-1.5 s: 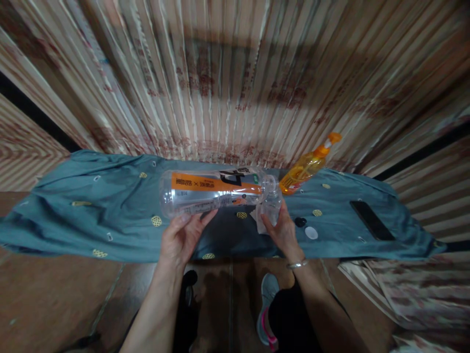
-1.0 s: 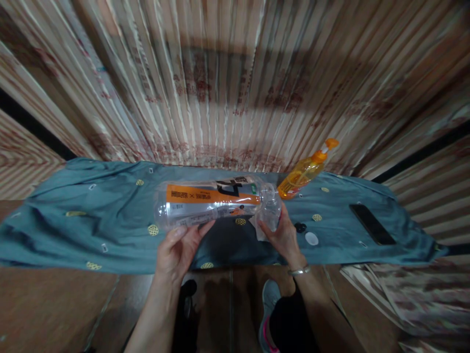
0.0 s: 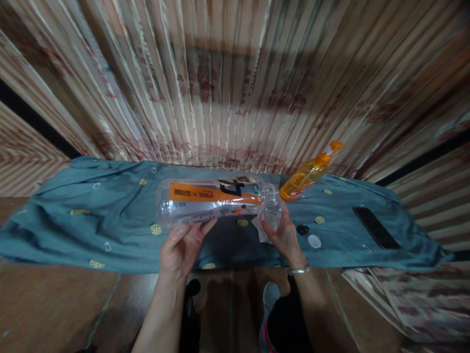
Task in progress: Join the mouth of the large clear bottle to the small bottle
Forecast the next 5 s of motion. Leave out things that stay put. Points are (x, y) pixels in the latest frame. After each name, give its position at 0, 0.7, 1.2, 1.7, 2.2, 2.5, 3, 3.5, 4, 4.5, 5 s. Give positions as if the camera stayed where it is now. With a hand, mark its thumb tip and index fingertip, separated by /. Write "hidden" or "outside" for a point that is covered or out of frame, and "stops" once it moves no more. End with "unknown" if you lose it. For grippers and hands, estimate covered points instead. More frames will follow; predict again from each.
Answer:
left hand: (191, 220)/(187, 213) (190, 220)/(187, 203) (190, 221)/(189, 205) (192, 222)/(190, 202) (194, 223)/(188, 206) (195, 223)/(189, 211) (194, 223)/(190, 205) (195, 222)/(190, 199) (195, 223)/(188, 198) (195, 223)/(190, 200) (195, 223)/(192, 203)

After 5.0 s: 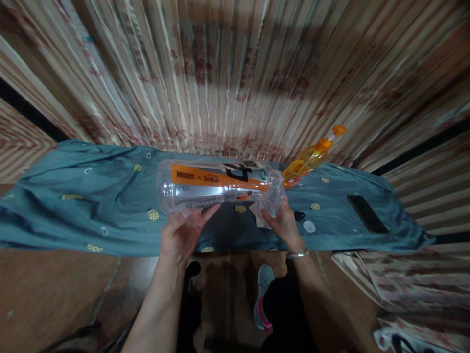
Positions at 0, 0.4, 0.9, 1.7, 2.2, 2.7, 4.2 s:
left hand: (194, 205)/(190, 186) (194, 205)/(190, 186) (195, 206)/(189, 186) (195, 207)/(190, 193) (196, 206)/(192, 192) (196, 206)/(191, 193) (198, 207)/(189, 204)

